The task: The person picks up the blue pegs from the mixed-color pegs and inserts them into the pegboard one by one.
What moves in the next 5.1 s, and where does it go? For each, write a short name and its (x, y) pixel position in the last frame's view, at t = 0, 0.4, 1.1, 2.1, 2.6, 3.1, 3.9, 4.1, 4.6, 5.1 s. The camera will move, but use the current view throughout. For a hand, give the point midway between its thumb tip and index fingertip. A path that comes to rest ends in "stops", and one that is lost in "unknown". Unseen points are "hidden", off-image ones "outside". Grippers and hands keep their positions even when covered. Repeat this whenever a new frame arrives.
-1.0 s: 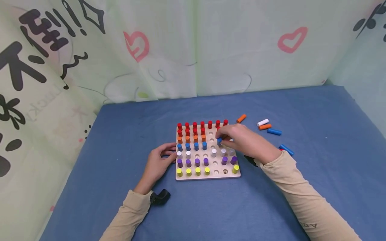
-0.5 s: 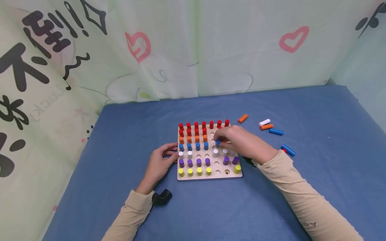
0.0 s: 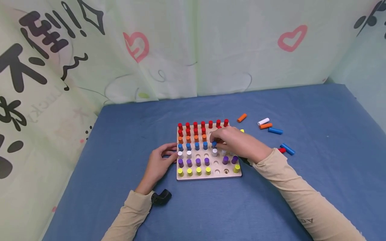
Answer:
right hand: (217, 146) (217, 146) (218, 145) (232, 144) (242, 142) (253, 141) (269, 141) (272, 142) (279, 145) (286, 148)

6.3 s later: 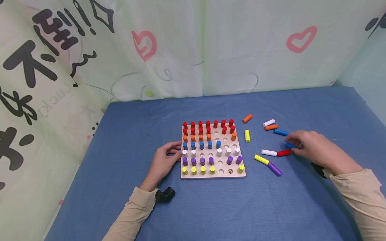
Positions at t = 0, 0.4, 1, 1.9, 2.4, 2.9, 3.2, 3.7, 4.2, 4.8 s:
blue peg: (290, 145) (286, 142) (276, 140) (266, 140) (258, 138) (251, 138) (245, 138) (238, 138) (231, 139) (227, 141)
right hand: (291, 147) (287, 145) (277, 142) (266, 143) (260, 142) (252, 142) (246, 141) (240, 142) (234, 143) (230, 144)

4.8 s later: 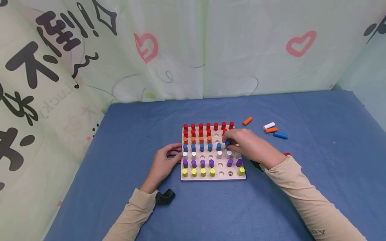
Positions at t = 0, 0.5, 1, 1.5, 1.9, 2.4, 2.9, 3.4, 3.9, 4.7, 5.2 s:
right hand: (230, 146) (229, 147) (229, 147) (234, 146) (243, 144) (250, 141) (257, 140) (262, 138) (267, 137) (274, 136) (277, 137)

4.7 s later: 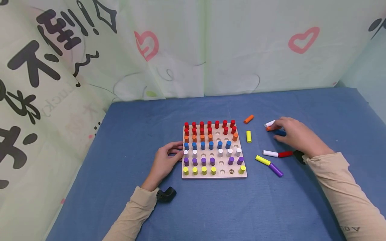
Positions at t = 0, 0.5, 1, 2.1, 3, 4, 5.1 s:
blue peg: (280, 133) (281, 133) (280, 133) (271, 133) (262, 134) (250, 136) (238, 140)
right hand: (276, 134) (279, 135) (280, 135) (270, 135) (262, 137) (251, 139) (241, 143)

